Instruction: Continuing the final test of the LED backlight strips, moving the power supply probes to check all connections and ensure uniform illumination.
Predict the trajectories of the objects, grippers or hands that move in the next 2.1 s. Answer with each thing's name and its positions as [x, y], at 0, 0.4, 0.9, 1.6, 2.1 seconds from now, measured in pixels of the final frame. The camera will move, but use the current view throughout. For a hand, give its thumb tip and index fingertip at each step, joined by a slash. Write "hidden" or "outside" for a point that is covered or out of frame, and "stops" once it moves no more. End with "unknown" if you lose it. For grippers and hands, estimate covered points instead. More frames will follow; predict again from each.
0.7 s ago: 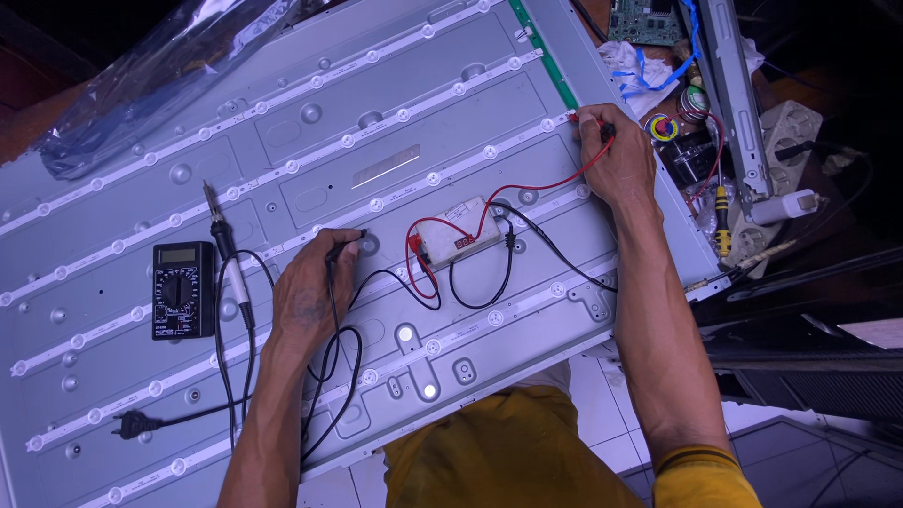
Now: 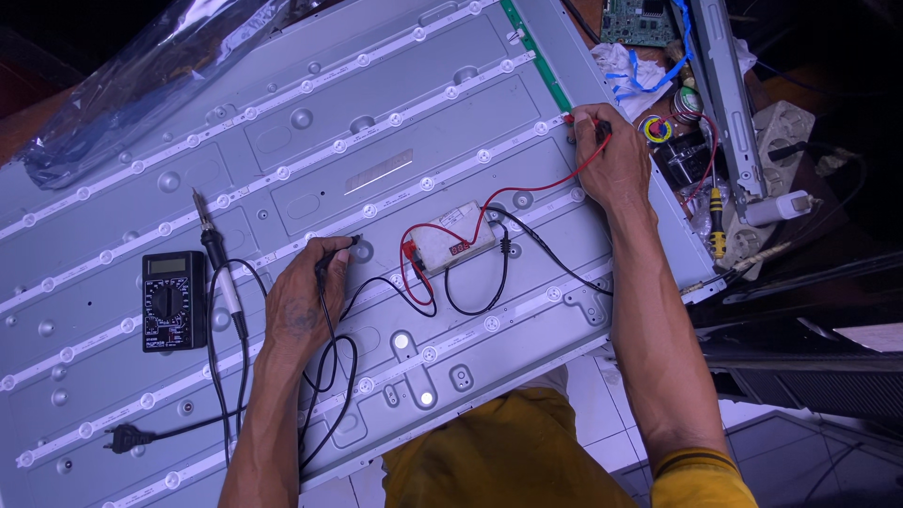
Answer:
red test probe: [590, 124] [598, 127] [634, 171] stops
black test probe: [329, 257] [332, 258] [369, 318] [363, 318] [368, 325]
left hand: [341, 251]/[348, 245] [344, 259]/[349, 247] [388, 312]/[397, 298] [376, 311]/[388, 306] [378, 318]/[393, 315]
right hand: [586, 114]/[572, 115] [589, 115]/[575, 120] [635, 156]/[618, 175] stops

